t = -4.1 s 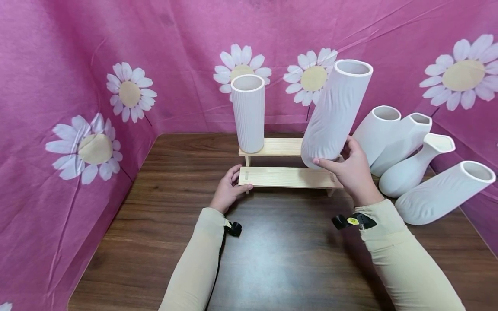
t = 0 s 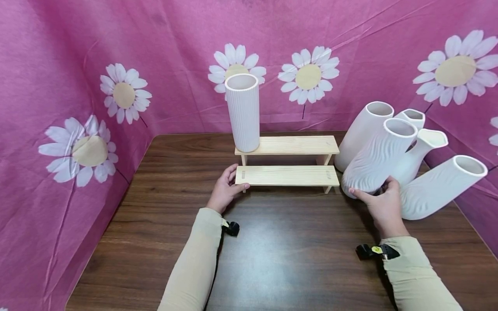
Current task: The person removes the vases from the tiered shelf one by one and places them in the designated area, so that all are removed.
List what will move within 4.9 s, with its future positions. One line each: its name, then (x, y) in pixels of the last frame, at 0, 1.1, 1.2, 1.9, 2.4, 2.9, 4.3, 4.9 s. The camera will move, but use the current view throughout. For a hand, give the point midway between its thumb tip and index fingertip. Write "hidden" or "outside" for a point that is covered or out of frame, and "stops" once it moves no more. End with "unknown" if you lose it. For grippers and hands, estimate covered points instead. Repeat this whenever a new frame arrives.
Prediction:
right hand: (374, 182) (382, 176) (386, 176) (397, 188) (375, 178) (341, 164) (292, 139) (274, 137)

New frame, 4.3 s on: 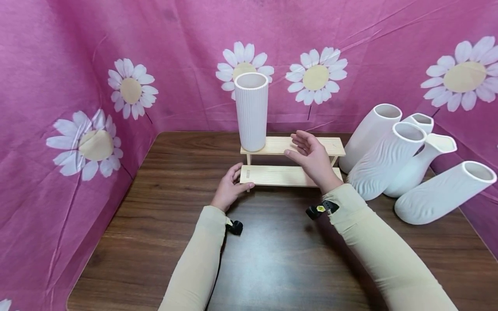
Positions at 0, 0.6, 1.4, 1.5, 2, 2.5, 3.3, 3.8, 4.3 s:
white ribbed cylindrical vase: (252, 112) (252, 112) (252, 112) (252, 112) (252, 111) (252, 112) (266, 118) (284, 123) (296, 131)
right hand: (299, 140) (280, 137) (261, 130) (260, 130) (259, 129) (260, 130) (268, 136) (284, 143) (296, 152)

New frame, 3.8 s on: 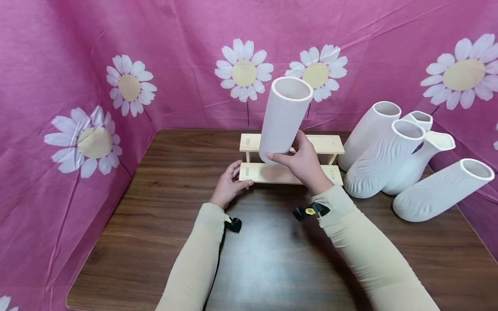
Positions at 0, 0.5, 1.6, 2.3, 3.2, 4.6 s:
white ribbed cylindrical vase: (283, 121) (296, 129) (332, 145) (353, 159) (376, 178) (394, 196)
right hand: (283, 141) (296, 150) (326, 163) (344, 178) (366, 196) (386, 212)

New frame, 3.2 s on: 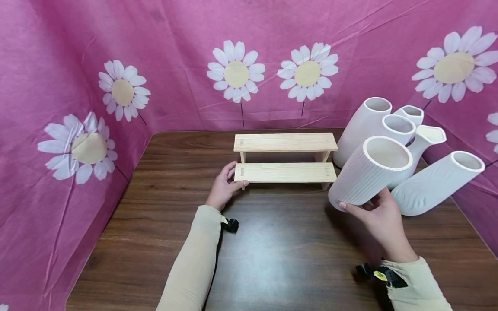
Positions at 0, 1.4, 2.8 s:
white ribbed cylindrical vase: (368, 174) (387, 191) (393, 189)
right hand: (360, 192) (380, 207) (384, 205)

